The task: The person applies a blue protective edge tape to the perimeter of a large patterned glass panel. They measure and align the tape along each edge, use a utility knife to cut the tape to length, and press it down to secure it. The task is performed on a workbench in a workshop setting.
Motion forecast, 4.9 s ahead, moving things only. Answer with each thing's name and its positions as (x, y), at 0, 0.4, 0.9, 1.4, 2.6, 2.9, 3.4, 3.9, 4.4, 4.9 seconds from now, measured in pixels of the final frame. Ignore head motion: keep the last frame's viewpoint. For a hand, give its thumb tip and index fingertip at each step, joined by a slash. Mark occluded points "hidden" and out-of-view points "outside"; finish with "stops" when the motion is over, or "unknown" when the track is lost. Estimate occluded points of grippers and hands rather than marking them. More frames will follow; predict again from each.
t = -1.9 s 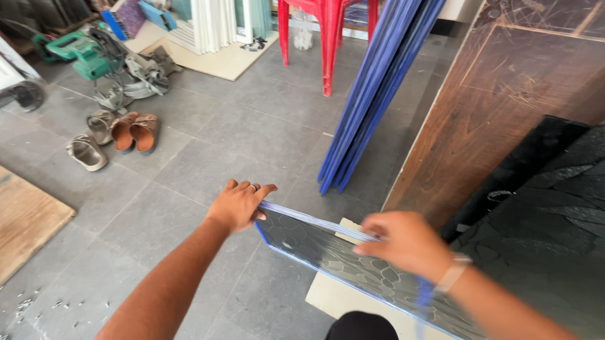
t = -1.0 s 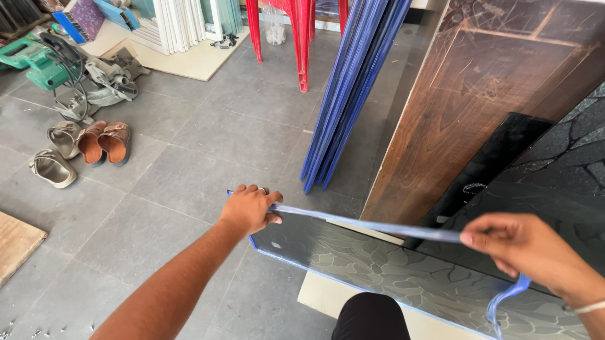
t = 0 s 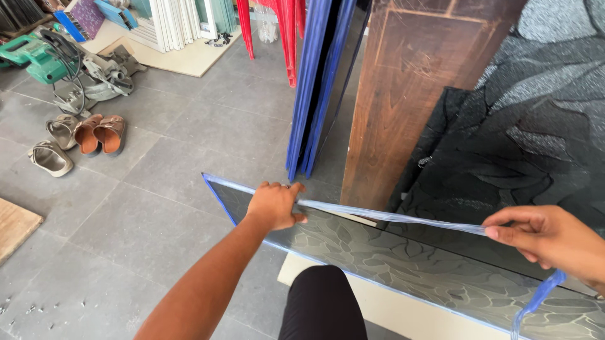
long patterned glass panel with blue edging: (402, 264) (406, 264) (407, 260) (418, 265) (422, 271) (447, 278) (455, 283) (453, 280) (455, 282) (445, 286)
blue edge tape strip: (468, 229) (503, 252) (529, 239) (563, 239) (575, 284) outside outside outside outside outside
left hand: (304, 221)/(302, 190) (323, 223)/(322, 188) (334, 221)/(336, 192) (348, 225)/(349, 190) (381, 246)/(388, 214) (397, 248)/(399, 215) (414, 249)/(422, 216) (436, 258)/(439, 224) (465, 268)/(467, 234) (465, 272)/(472, 234)
right hand: (485, 229)/(491, 233) (520, 254)/(516, 251) (548, 245)/(552, 243) (578, 245)/(579, 236) (597, 289)/(602, 291) outside outside outside outside outside

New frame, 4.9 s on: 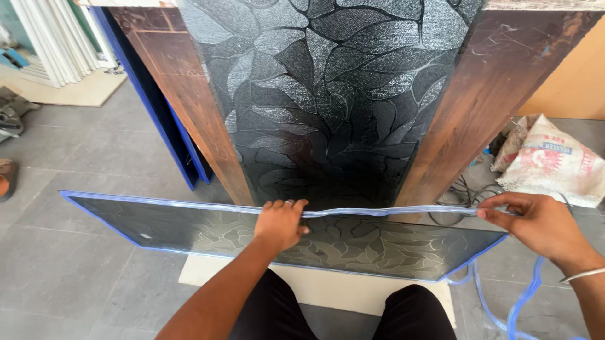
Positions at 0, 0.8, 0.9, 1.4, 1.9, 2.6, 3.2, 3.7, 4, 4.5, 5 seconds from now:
blue edge tape strip: (463, 211) (465, 223) (472, 227) (479, 220) (483, 216) (478, 222) (498, 235) (496, 238) (517, 240) stops
left hand: (308, 230)/(310, 198) (350, 237)/(349, 204) (350, 235)/(349, 202) (345, 233)/(347, 200) (346, 239)/(345, 208) (368, 235)/(369, 206) (395, 241)/(401, 209) (404, 240)/(397, 224) (431, 243)/(436, 216) (441, 252)/(437, 224) (444, 254)/(444, 225)
right hand: (483, 215)/(485, 212) (480, 224)/(484, 223) (486, 224)/(488, 227) (494, 222)/(498, 219) (498, 212)/(500, 221) (494, 222)/(500, 220) (514, 235)/(518, 237) (508, 237)/(513, 237) (537, 239)/(538, 236) stops

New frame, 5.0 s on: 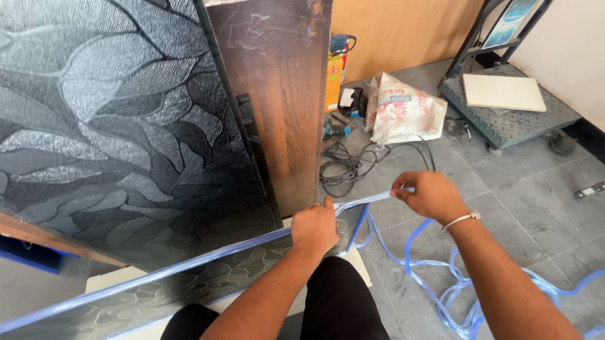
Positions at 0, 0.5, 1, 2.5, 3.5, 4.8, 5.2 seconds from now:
long patterned glass panel with blue edging: (189, 293) (201, 286) (213, 281) (234, 270) (222, 273) (225, 268) (218, 273)
dark cutting blade: hidden hidden hidden (422, 183) (381, 213) (372, 208) (374, 209)
left hand: (335, 232)/(327, 204) (347, 230)/(344, 202) (367, 212)/(360, 199) (365, 207)/(361, 201) stops
right hand: (390, 193)/(394, 189) (390, 190)/(393, 187) (385, 187)/(381, 181) (420, 192)/(411, 181) (378, 219)/(385, 210) (372, 216)/(378, 209) (372, 215)/(378, 209)

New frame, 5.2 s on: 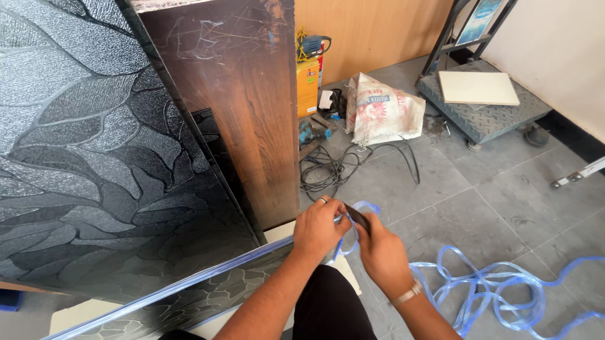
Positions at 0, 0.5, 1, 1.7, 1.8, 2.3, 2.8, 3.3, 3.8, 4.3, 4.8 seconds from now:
long patterned glass panel with blue edging: (194, 302) (194, 300) (193, 304) (199, 300) (198, 300) (203, 294) (198, 296) (196, 297) (197, 298) (189, 300) (194, 294)
blue edge tape strip: (364, 207) (365, 206) (353, 217) (357, 207) (358, 204) (360, 205) (347, 217) (353, 207) (344, 222) stops
dark cutting blade: (357, 218) (359, 224) (372, 214) (358, 215) (354, 211) (358, 218) (349, 206) (356, 217) (350, 206) (360, 212) (353, 214)

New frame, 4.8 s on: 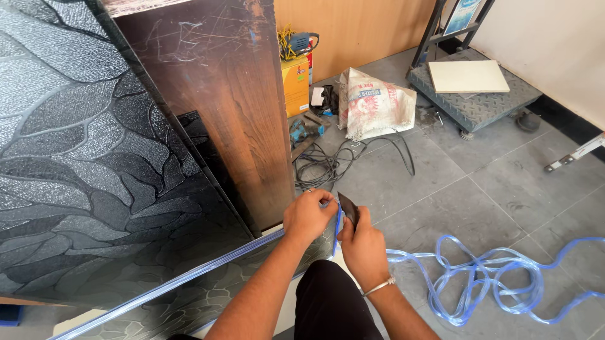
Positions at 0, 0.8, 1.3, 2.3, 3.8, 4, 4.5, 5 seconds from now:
long patterned glass panel with blue edging: (194, 297) (199, 297) (197, 299) (197, 299) (320, 243) (333, 225) (228, 277) (217, 285)
blue edge tape strip: (340, 215) (340, 215) (339, 217) (338, 209) (348, 222) (348, 213) (487, 273) (487, 273)
dark cutting blade: (349, 209) (346, 214) (345, 212) (344, 210) (346, 36) outside outside outside
left hand: (335, 202)/(330, 200) (334, 203)/(330, 201) (335, 202)/(332, 200) (336, 195)/(334, 200) (345, 201)/(337, 201) (344, 200)/(335, 199) (338, 215)/(334, 199) (330, 217)/(320, 181)
right hand: (346, 221)/(354, 213) (341, 224)/(349, 219) (340, 223)/(350, 217) (339, 219)/(346, 216) (348, 51)/(346, 29) outside (348, 115)/(351, 104) (327, 201)/(327, 189)

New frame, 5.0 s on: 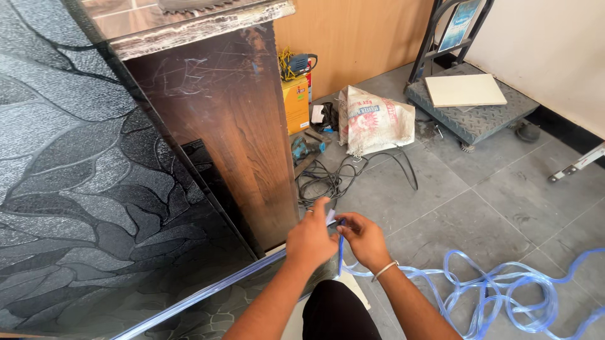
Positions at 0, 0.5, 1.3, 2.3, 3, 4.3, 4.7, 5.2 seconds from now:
long patterned glass panel with blue edging: (222, 312) (210, 315) (215, 319) outside (189, 337) (182, 164) hidden hidden
left hand: (335, 236)/(323, 200) (318, 241)/(320, 213) (332, 226)/(329, 214) outside/(96, 319) outside outside unknown
right hand: (332, 221)/(331, 208) (331, 223)/(329, 209) (341, 216)/(333, 209) (325, 204)/(328, 200) (318, 246)/(326, 234) unknown

